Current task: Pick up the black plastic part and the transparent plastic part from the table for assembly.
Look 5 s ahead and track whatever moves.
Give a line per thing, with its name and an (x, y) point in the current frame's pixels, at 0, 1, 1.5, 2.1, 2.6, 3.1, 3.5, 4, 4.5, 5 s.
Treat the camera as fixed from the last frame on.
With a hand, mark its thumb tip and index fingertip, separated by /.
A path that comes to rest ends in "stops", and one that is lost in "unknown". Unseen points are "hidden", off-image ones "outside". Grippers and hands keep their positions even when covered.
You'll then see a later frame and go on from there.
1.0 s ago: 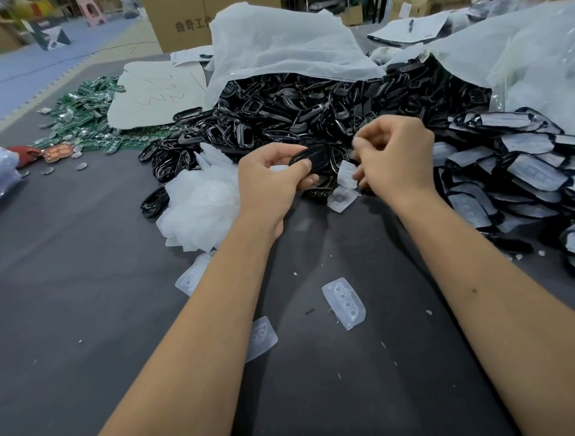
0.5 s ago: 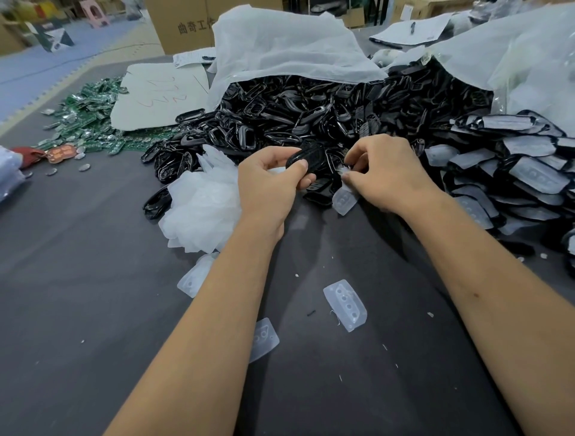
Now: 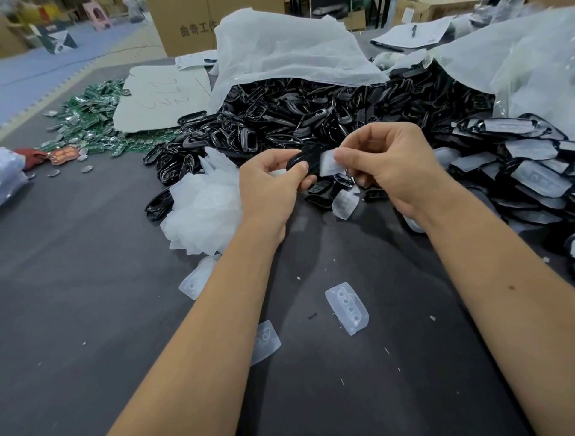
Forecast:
black plastic key fob shell: (308, 160) (316, 167) (322, 167) (324, 165) (324, 166) (321, 169) (321, 169) (322, 165) stops
translucent plastic button pad: (332, 163) (320, 168) (324, 167) (329, 164) (325, 165) stops
left hand: (304, 167)/(303, 157) (320, 175)/(323, 157) (318, 180)/(326, 156) (332, 182)/(331, 155) (313, 169)/(321, 161) (311, 169)/(321, 163) (311, 170)/(321, 163) (311, 167)/(320, 157) (314, 170)/(321, 160) (314, 171)/(320, 162)
right hand: (331, 156)/(342, 155) (327, 156)/(335, 156) (333, 150)/(340, 155) (337, 149)/(343, 155) (332, 149)/(341, 155) (329, 158)/(337, 159) (327, 161)/(338, 161) (329, 161)/(329, 157) (335, 158)/(329, 156) (331, 158)/(324, 155)

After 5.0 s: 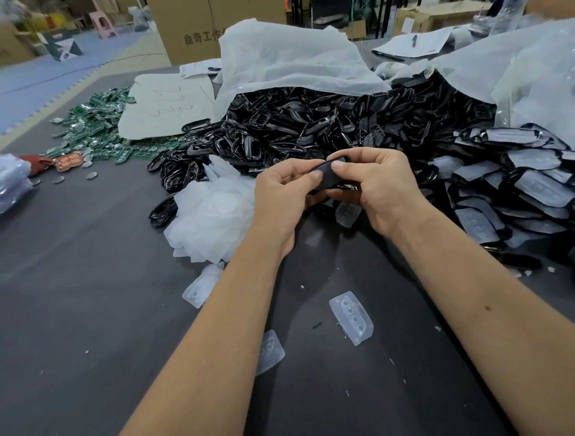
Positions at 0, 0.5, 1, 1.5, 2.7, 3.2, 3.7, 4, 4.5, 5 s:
black plastic key fob shell: (328, 174) (325, 172) (323, 178) (314, 170) (317, 157) (321, 161) (333, 180) (333, 181) (413, 161) (542, 155)
translucent plastic button pad: (328, 173) (326, 172) (323, 177) (313, 167) hidden hidden hidden hidden hidden hidden
left hand: (317, 179)/(324, 170) (318, 176)/(320, 168) (321, 184)/(323, 173) (306, 174)/(314, 168) (308, 165)/(311, 157) (310, 172)/(310, 158) (320, 170)/(328, 169) (323, 176)/(330, 172) (383, 165)/(405, 155) (519, 151)/(534, 145)
right hand: (334, 166)/(328, 163) (338, 166)/(330, 165) (333, 168)/(331, 171) (324, 175)/(318, 164) (334, 168)/(326, 160) (336, 169)/(325, 149) (345, 174)/(338, 153) (346, 187)/(336, 171) (445, 159)/(413, 150) outside/(536, 151)

